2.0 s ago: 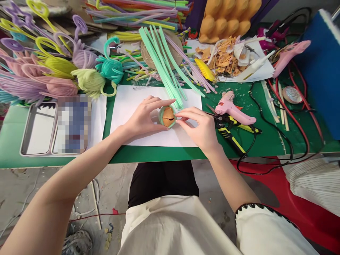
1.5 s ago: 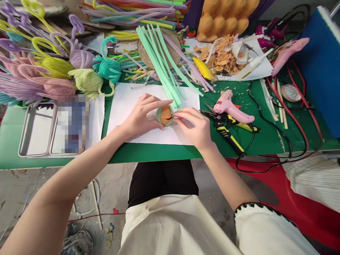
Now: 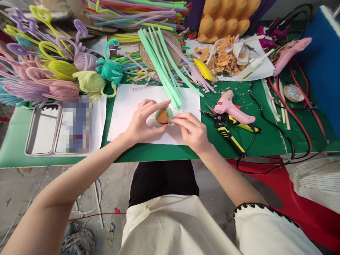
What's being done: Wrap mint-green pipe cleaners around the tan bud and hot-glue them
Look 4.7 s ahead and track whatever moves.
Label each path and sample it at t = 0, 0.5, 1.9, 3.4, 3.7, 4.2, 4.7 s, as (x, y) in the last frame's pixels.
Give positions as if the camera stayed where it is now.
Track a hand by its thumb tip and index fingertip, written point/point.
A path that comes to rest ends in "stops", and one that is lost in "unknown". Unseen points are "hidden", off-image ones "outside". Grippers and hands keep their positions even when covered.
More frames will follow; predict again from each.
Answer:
right hand: (180, 122)/(167, 122) (180, 122)/(167, 123) (176, 124)/(165, 121) (186, 118)/(178, 115) (189, 96)/(186, 98) (180, 96)/(176, 96) (176, 74)/(177, 75)

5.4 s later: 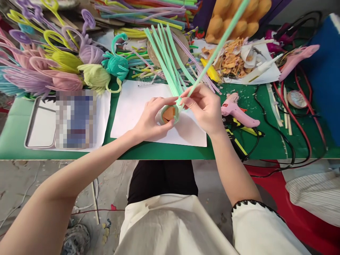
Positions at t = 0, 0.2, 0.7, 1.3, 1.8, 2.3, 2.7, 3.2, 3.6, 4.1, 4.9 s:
long mint-green pipe cleaner: (214, 55) (202, 53) (199, 54) (193, 54) (192, 58) (193, 57) (193, 58) (200, 59) (214, 62) (254, 70) (263, 90)
left hand: (171, 120)/(178, 102) (171, 120)/(178, 102) (172, 120)/(178, 102) (171, 121)/(178, 102) (171, 122)/(178, 103) (172, 122)/(178, 104) (176, 120)/(178, 102) (174, 129)/(179, 107) (171, 128)/(179, 107) (172, 127)/(176, 109) (172, 124)/(178, 109)
right hand: (180, 97)/(175, 92) (176, 99)/(173, 96) (173, 101)/(173, 104) (172, 104)/(177, 108) (171, 105)/(178, 110) (173, 105)/(177, 109) (172, 105)/(177, 109) (174, 106)/(182, 109) (176, 109)/(183, 110) (178, 113)/(184, 114) (177, 117)/(182, 117)

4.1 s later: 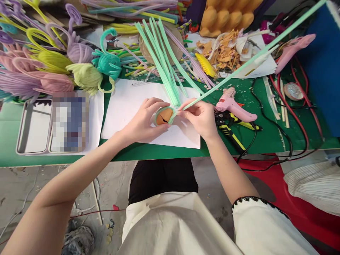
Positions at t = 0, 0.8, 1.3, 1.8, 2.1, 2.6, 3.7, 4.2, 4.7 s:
long mint-green pipe cleaner: (250, 62) (259, 83) (260, 76) (262, 78) (261, 77) (260, 80) (232, 83) (221, 76) (231, 72)
left hand: (168, 126)/(172, 107) (168, 122)/(174, 107) (169, 122)/(174, 107) (168, 122)/(175, 107) (170, 119)/(176, 108) (144, 89)/(144, 110) (167, 121)/(171, 110) (166, 121)/(171, 111) (167, 123)/(170, 108)

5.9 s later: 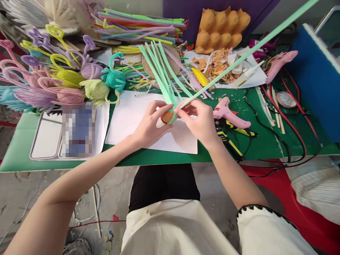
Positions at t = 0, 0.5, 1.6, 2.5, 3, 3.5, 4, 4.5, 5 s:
tan bud wrapped in mint-green pipe cleaners: (167, 118) (165, 120) (161, 128) (165, 112) (167, 117) stops
long mint-green pipe cleaner: (242, 59) (212, 55) (255, 76) (257, 112) (252, 143) (248, 158) (237, 162) (229, 168) (223, 170)
left hand: (172, 125)/(175, 106) (170, 130)/(173, 110) (164, 133)/(163, 129) (167, 121)/(165, 104) (169, 126)/(170, 108) (170, 126)/(170, 108) (171, 125)/(173, 108) (170, 123)/(175, 107) (168, 123)/(171, 108)
right hand: (171, 110)/(177, 111) (165, 113)/(172, 117) (166, 134)/(168, 137) (167, 120)/(172, 122) (172, 129)/(175, 130) (175, 131)/(174, 130) (177, 118)/(173, 120) (176, 118)/(172, 121) (177, 119)/(172, 122)

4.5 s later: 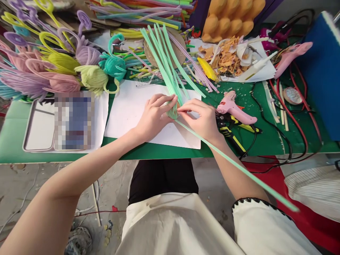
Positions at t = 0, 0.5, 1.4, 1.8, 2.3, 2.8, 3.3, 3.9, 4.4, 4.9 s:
long mint-green pipe cleaner: (234, 164) (227, 166) (208, 163) stops
left hand: (173, 116)/(179, 99) (171, 116)/(175, 100) (175, 118)/(178, 108) (175, 118)/(178, 109) (175, 117)/(177, 109) stops

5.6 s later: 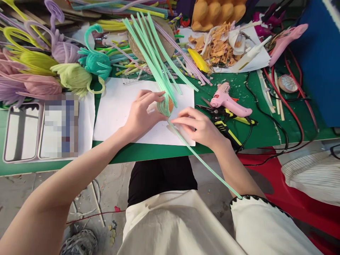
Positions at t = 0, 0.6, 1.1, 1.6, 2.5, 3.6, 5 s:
long mint-green pipe cleaner: (202, 161) (202, 159) (260, 84) (237, 59) (253, 71) (192, 174) (193, 172)
left hand: (167, 115)/(165, 101) (166, 115)/(166, 100) (165, 117)/(164, 100) (163, 114)/(159, 97) (168, 118)/(162, 93) (160, 118)/(160, 100) (160, 117)/(159, 100)
right hand: (182, 121)/(170, 123) (178, 125)/(174, 132) (176, 113)/(175, 113) (170, 107)/(176, 102) (171, 111)/(173, 110) (170, 126)/(168, 133) (220, 97)/(226, 92)

